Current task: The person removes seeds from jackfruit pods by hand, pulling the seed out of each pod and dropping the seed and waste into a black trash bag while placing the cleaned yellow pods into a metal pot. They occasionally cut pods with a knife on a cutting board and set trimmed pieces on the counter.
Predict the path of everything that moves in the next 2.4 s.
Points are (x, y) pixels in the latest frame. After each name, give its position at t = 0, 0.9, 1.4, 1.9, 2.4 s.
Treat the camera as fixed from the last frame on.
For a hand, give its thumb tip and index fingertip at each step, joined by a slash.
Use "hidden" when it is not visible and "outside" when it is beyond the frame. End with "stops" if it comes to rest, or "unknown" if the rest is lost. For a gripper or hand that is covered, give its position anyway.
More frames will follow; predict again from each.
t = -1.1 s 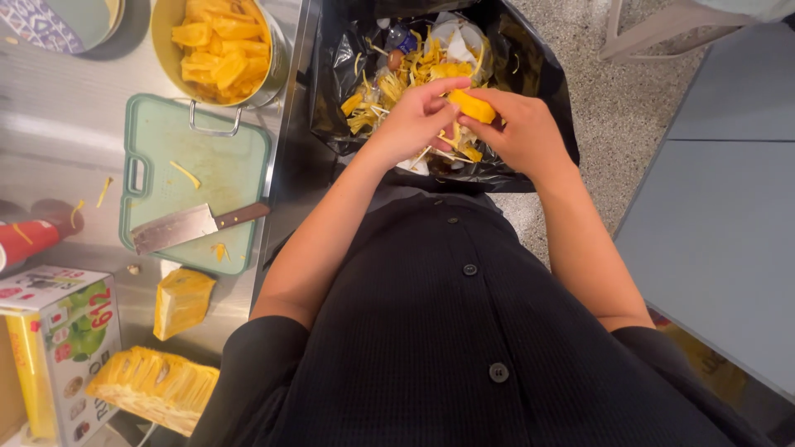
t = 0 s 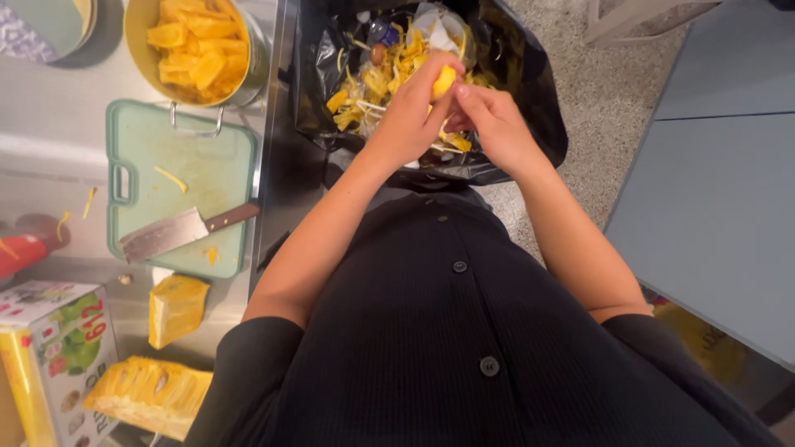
yellow jackfruit pod: (443, 82) (426, 78) (433, 68) (430, 80) (433, 83)
left hand: (460, 92)/(464, 66) (423, 100)/(414, 40) (420, 96)/(414, 42) (427, 112)/(421, 47) (430, 117)/(433, 56)
right hand: (464, 90)/(444, 104) (431, 99)/(430, 80) (437, 87)/(435, 80) (440, 88)/(435, 82) (445, 90)/(438, 85)

